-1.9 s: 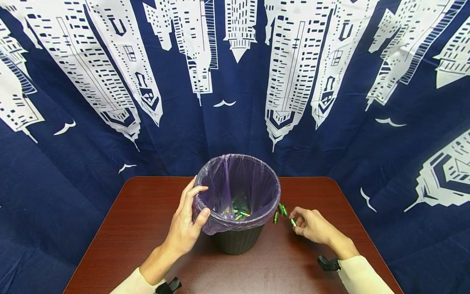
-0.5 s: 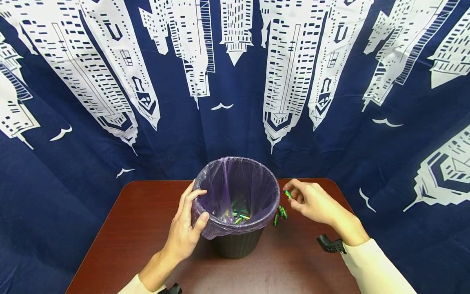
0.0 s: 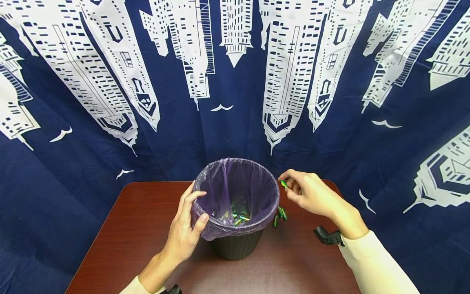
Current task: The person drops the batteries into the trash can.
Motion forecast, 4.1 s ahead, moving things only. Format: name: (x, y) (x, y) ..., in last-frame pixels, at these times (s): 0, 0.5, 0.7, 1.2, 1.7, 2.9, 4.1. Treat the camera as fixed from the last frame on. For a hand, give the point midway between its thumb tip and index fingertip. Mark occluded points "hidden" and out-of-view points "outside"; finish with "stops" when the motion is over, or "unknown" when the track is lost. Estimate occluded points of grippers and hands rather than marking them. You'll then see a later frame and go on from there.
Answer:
green AA battery: (284, 185) (274, 175) (268, 172) (250, 170) (237, 167) hidden hidden
right hand: (289, 187) (279, 176) (272, 173) (255, 171) (242, 167) (245, 170) (284, 181)

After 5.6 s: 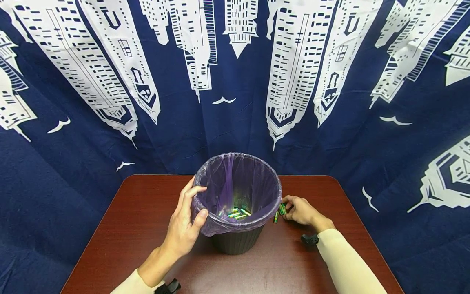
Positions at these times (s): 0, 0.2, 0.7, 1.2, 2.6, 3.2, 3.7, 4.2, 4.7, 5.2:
green AA battery: (283, 209) (284, 209) (285, 208) (291, 203) (288, 173) (267, 168) (242, 172) (234, 175) hidden hidden
right hand: (287, 211) (288, 211) (290, 210) (294, 204) (292, 172) (270, 166) (246, 171) (239, 173) (238, 175) (247, 173)

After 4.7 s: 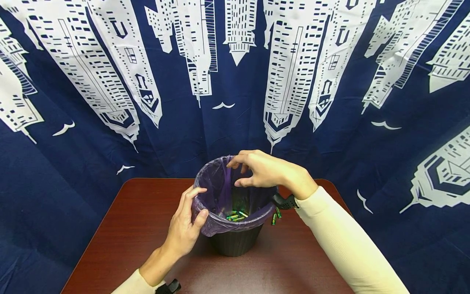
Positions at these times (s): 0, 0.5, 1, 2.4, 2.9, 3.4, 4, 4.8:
right hand: (237, 176) (246, 174) (260, 170) (284, 189) (285, 200) (284, 208) (283, 213) (284, 213)

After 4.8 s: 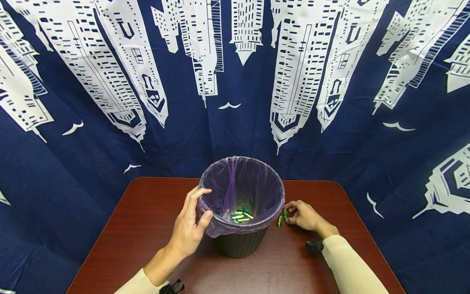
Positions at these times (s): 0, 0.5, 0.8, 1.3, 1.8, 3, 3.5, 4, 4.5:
green AA battery: (285, 214) (291, 212) (294, 208) (295, 196) (294, 182) (260, 173) (240, 177) hidden hidden
right hand: (290, 215) (296, 213) (298, 209) (300, 196) (298, 184) (266, 175) (246, 178) (242, 175) (244, 174)

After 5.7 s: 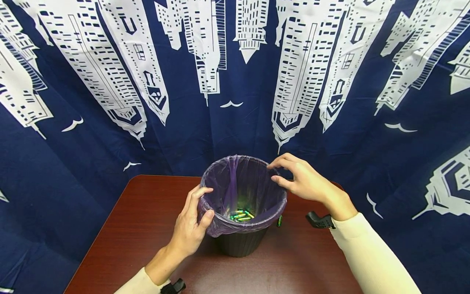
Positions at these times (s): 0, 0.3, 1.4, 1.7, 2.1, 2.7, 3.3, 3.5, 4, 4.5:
green AA battery: (280, 221) (280, 221) (280, 221) (280, 221) (279, 221) (286, 226) (290, 220) (292, 213) (294, 197) (293, 184)
right hand: (276, 174) (283, 173) (289, 209) (287, 218) (284, 225) (288, 228) (292, 220) (294, 214) (297, 198) (296, 184)

